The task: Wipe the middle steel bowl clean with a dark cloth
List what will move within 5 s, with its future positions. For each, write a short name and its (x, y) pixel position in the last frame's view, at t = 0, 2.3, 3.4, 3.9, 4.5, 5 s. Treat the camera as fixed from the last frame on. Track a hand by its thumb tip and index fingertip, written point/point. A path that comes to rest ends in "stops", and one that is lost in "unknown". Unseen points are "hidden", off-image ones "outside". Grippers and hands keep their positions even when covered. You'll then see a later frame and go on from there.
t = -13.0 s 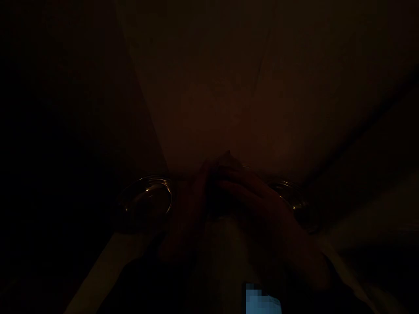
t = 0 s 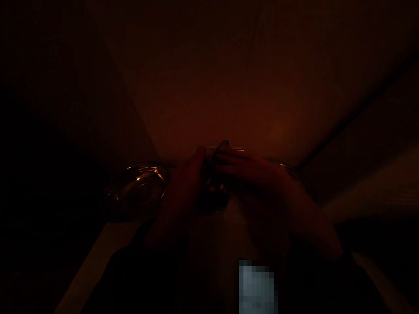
dark cloth: (227, 172) (235, 172) (229, 172) (228, 162) (226, 169) (222, 176)
right hand: (233, 181)/(212, 166) (238, 177)/(218, 160) (232, 178)/(213, 161) (232, 168)/(218, 150) (227, 177)/(213, 158) (228, 184)/(210, 165)

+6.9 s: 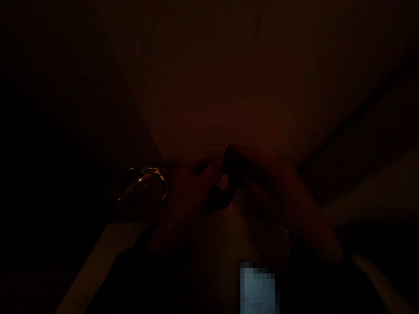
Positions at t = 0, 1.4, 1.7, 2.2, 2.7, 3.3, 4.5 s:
dark cloth: (237, 167) (235, 177) (237, 170) (238, 172) (234, 176) (240, 163) (238, 165)
left hand: (226, 154)/(228, 159) (226, 159)/(229, 160) (227, 161)/(230, 161) (229, 164)/(232, 163) (228, 162)/(232, 160) (232, 164)/(234, 162) (229, 161)/(230, 160)
right hand: (243, 173)/(225, 153) (239, 181)/(220, 162) (238, 173)/(224, 160) (239, 176)/(225, 163) (236, 179)/(222, 161) (240, 169)/(229, 159) (239, 171)/(227, 159)

